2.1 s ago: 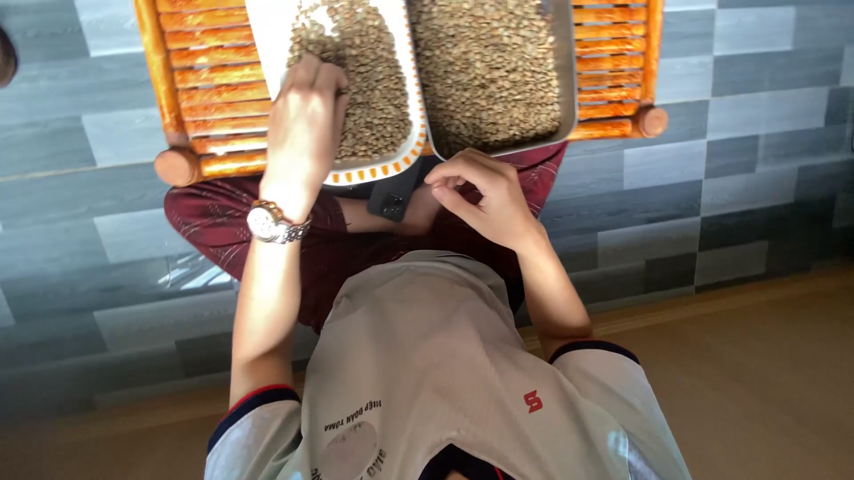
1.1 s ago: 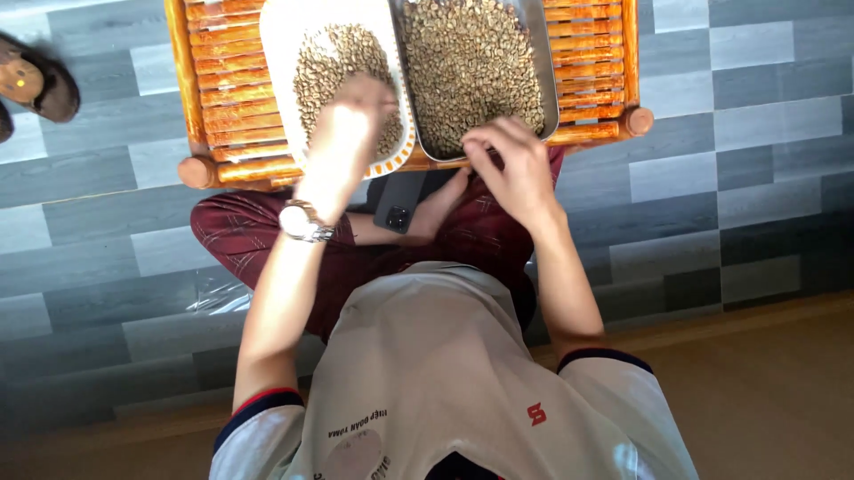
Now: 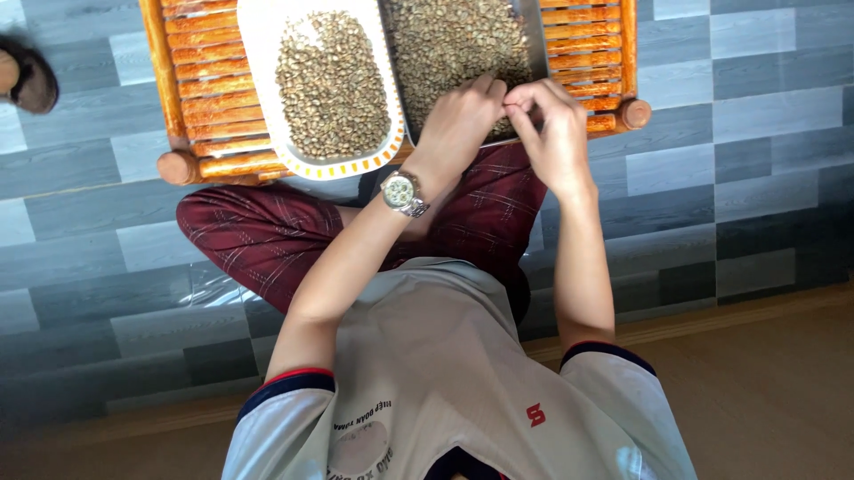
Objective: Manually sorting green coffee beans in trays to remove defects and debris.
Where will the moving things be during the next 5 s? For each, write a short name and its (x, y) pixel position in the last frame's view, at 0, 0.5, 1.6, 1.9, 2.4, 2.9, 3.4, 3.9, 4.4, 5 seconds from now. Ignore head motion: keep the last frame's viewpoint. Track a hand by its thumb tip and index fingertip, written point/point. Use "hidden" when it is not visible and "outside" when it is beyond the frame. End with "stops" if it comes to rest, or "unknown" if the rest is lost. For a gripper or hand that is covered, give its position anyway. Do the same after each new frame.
left hand: (491, 107)/(487, 101) (368, 120)/(362, 108) (314, 129)/(309, 113) (314, 126)/(312, 110) (312, 119)/(314, 114) (311, 116)/(313, 118) (310, 120)/(310, 115) (374, 111)/(368, 110) (442, 99)/(451, 93) (329, 130)/(322, 115)
right hand: (508, 111)/(508, 103) (476, 108)/(476, 97) (363, 97)/(352, 92) (360, 97)/(351, 91) (360, 98)/(353, 96) (353, 100)/(353, 104) (353, 95)/(355, 103) (460, 98)/(462, 92) (503, 106)/(506, 102) (362, 124)/(357, 112)

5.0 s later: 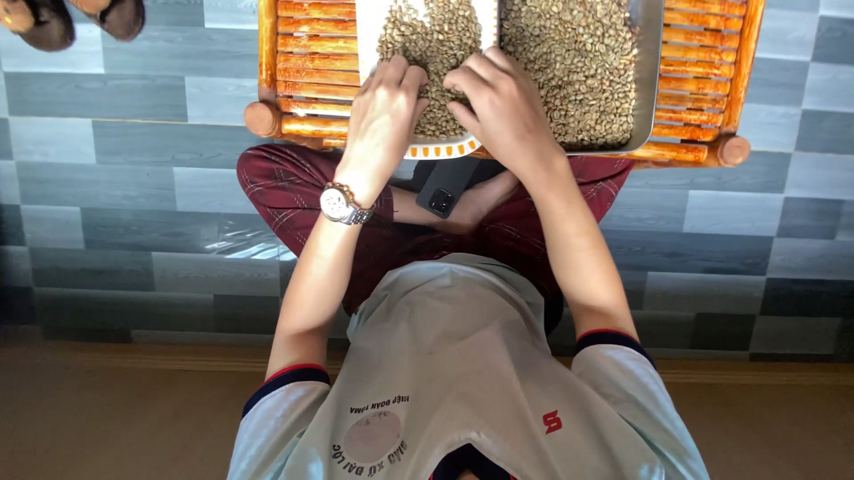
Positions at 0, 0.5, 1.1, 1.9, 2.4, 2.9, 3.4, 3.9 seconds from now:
left hand: (416, 100)/(415, 83) (404, 90)/(410, 89) (406, 92)/(411, 89) (592, 125)/(586, 115) (461, 118)/(440, 109) (422, 120)/(413, 108) (411, 112)/(413, 105) (406, 115)/(407, 111)
right hand: (452, 99)/(453, 86) (448, 99)/(443, 89) (462, 101)/(471, 107) (609, 128)/(625, 127) (530, 119)/(537, 122) (440, 107)/(442, 98) (448, 103)/(450, 98) outside

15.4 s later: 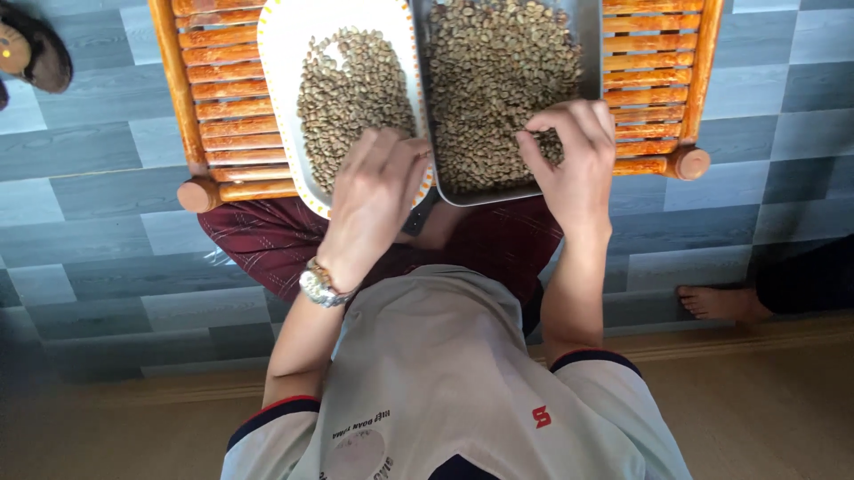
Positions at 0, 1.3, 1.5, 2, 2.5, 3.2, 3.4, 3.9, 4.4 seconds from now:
left hand: (425, 154)/(427, 150) (330, 117)/(325, 114) (316, 122)/(317, 121) (318, 127)/(315, 126) (319, 136)/(323, 129) (376, 159)/(374, 157) (438, 161)/(438, 158) (481, 138)/(477, 126) (341, 108)/(334, 80)
right hand: (523, 127)/(527, 129) (378, 156)/(383, 150) (354, 137)/(354, 122) (356, 119)/(360, 116) (362, 119)/(363, 110) (471, 143)/(471, 142) (496, 152)/(500, 149) (549, 150)/(558, 146) (437, 147)/(447, 129)

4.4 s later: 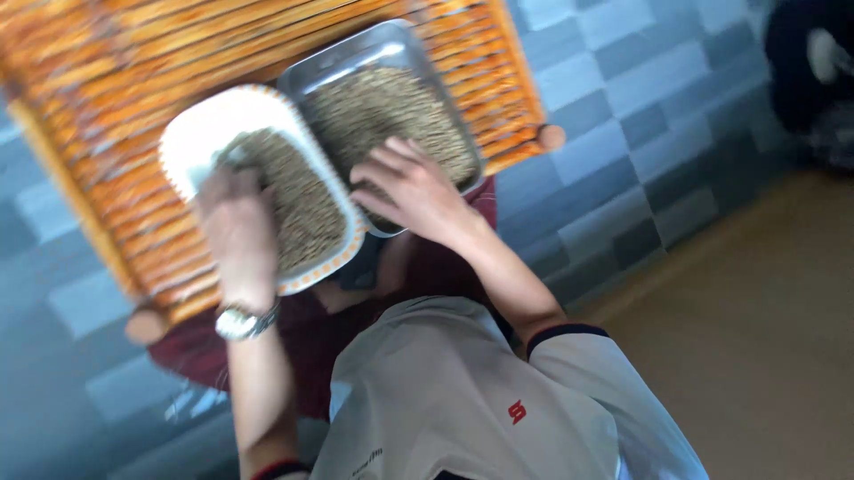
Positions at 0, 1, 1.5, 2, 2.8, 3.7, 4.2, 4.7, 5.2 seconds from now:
left hand: (270, 199)/(256, 178) (258, 206)/(250, 201) (261, 205)/(254, 209) (362, 180)/(353, 185) (256, 146)/(244, 134) (296, 157)/(297, 156) (386, 162)/(387, 145) (389, 177)/(384, 170) (245, 182)/(242, 174)
right hand: (358, 196)/(360, 179) (283, 191)/(274, 188) (353, 172)/(346, 168) (396, 165)/(392, 160) (388, 169)/(384, 162) (396, 168)/(394, 162) (409, 158)/(408, 158) (414, 157)/(413, 161) (392, 176)/(389, 171)

